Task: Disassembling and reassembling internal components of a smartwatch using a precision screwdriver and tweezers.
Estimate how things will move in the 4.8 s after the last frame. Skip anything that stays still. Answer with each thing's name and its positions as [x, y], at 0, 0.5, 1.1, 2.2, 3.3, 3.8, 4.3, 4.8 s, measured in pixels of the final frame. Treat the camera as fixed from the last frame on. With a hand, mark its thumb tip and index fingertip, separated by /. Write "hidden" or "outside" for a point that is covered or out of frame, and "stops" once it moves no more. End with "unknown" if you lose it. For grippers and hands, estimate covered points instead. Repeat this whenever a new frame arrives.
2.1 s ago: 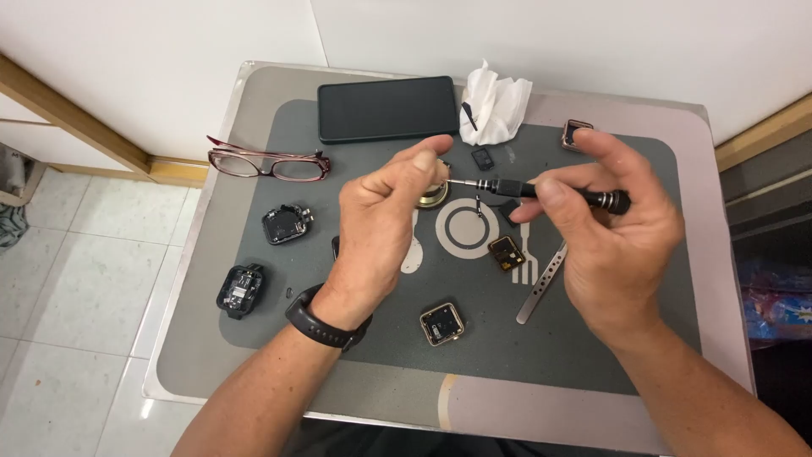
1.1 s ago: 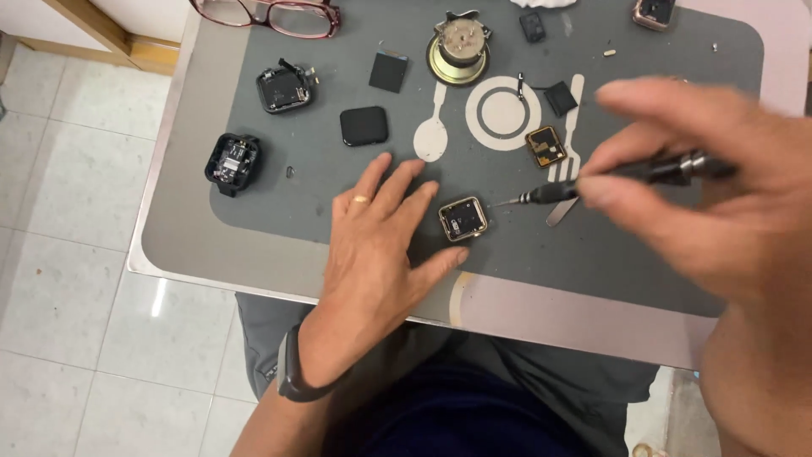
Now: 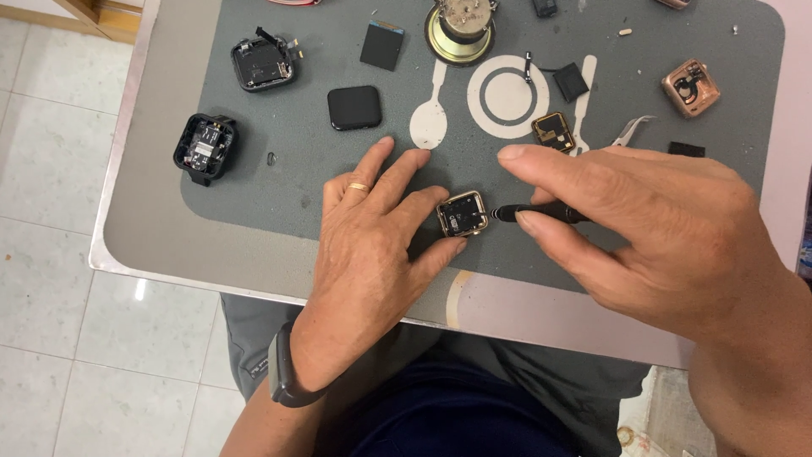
black precision screwdriver: [546, 212] [513, 214] [496, 204] hidden hidden hidden hidden hidden
left hand: [459, 239]/[446, 194] [461, 237]/[444, 198] [458, 240]/[441, 200] [467, 241]/[450, 196] [467, 234]/[460, 185] [464, 235]/[453, 186] stops
right hand: [529, 190]/[518, 166] [509, 196]/[485, 176] [496, 196]/[427, 166] [471, 205]/[465, 178] [501, 190]/[422, 168] [462, 201]/[471, 189] [483, 192]/[472, 189] [535, 193]/[439, 198]

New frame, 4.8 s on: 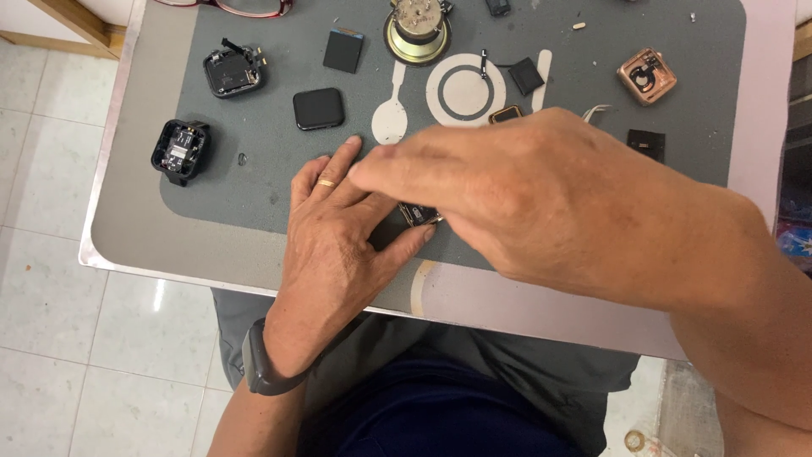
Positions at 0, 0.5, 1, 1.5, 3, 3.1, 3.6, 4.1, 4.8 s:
right hand: [466, 174]/[374, 182] [430, 168]/[404, 166] [449, 188]/[386, 180] [427, 172]/[376, 146] [425, 179]/[402, 188] [412, 164]/[405, 173] [439, 202]/[393, 196] [438, 173]/[400, 179] [425, 202]/[378, 185]

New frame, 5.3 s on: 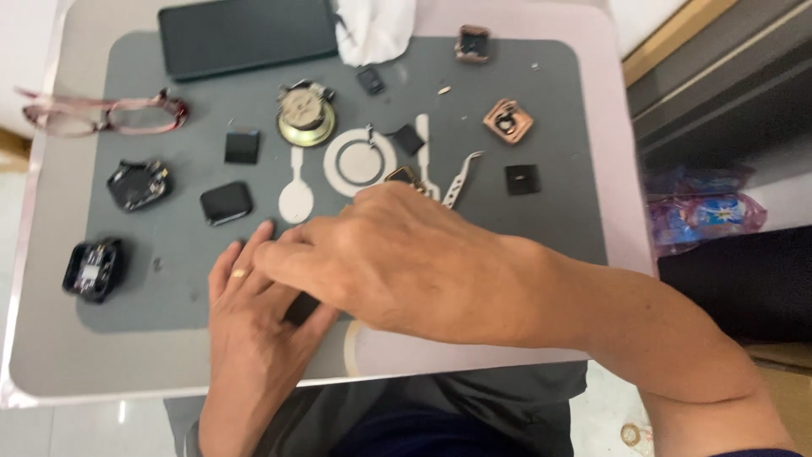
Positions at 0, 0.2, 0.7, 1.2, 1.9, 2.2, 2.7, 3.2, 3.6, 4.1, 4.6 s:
left hand: [337, 289]/[320, 259] [331, 295]/[308, 243] [337, 290]/[321, 264] [330, 295]/[313, 244] [337, 294]/[323, 271] [333, 291]/[320, 271] [338, 294]/[317, 257] [339, 291]/[320, 251] [346, 290]/[321, 255] [347, 291]/[323, 246] [346, 289]/[325, 254]
right hand: [322, 251]/[303, 276] [334, 269]/[274, 288] [327, 252]/[294, 261] [315, 258]/[289, 272] [348, 266]/[334, 268] [336, 248]/[323, 277] [321, 271]/[250, 275] [331, 281]/[282, 268] [317, 251]/[374, 267] [336, 259]/[260, 261] [330, 245]/[320, 249]

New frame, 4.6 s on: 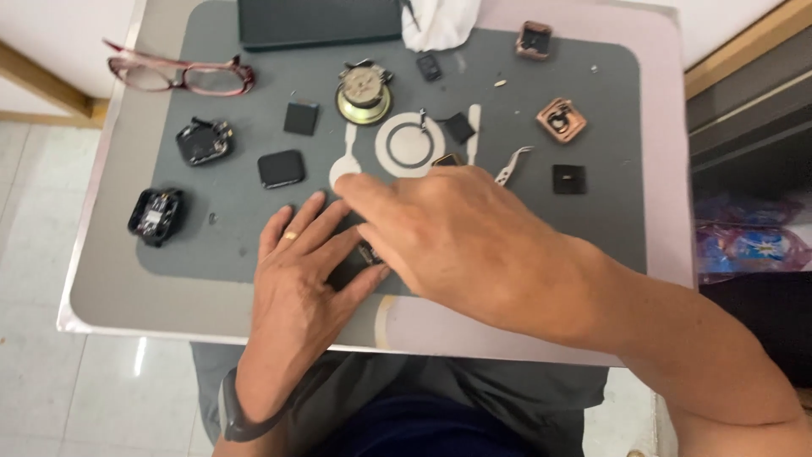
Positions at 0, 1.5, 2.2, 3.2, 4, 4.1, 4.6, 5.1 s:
black precision screwdriver: hidden hidden [417, 235] [376, 250] [395, 236] stops
left hand: [385, 266]/[369, 230] [384, 270]/[365, 231] [383, 270]/[365, 232] [382, 277]/[361, 247] [385, 280]/[363, 246] [383, 277]/[365, 229] [381, 270]/[367, 227] [383, 270]/[372, 219]
right hand: [385, 216]/[376, 219] [366, 224]/[375, 220] [381, 228]/[432, 240] [378, 257]/[359, 242] [396, 244]/[353, 216] [402, 257]/[342, 227] [366, 228]/[360, 223] [383, 229]/[377, 228]

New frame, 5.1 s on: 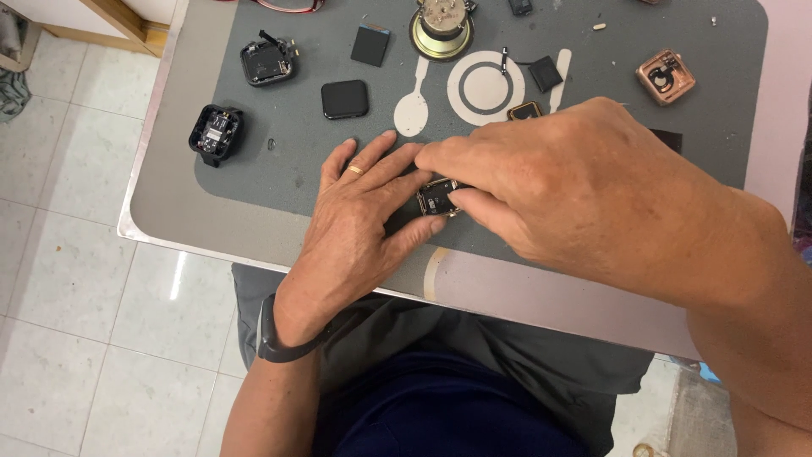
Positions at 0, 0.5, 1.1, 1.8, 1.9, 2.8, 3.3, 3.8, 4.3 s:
right hand: [461, 174]/[454, 173] [471, 187]/[420, 159] [464, 174]/[411, 161] [475, 183]/[387, 168] [451, 175]/[402, 166] [477, 172]/[408, 165] [450, 168]/[417, 153] [479, 181]/[423, 178] [441, 174]/[423, 160]

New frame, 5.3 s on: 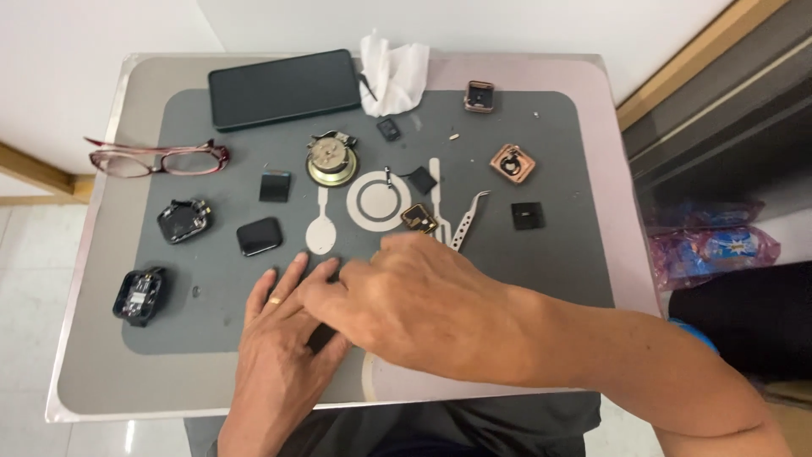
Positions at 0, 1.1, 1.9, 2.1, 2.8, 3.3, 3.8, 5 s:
left hand: [348, 321]/[346, 292] [355, 319]/[344, 298] [356, 325]/[341, 289] [355, 325]/[341, 289] [355, 325]/[338, 289] [355, 325]/[338, 290] [354, 323]/[341, 288] [322, 395]/[321, 348]
right hand: [364, 281]/[335, 285] [332, 271]/[275, 272] [350, 289]/[344, 260] [347, 295]/[342, 273] [349, 275]/[351, 251] [362, 293]/[326, 261] [340, 291]/[349, 281] [332, 292]/[286, 283]

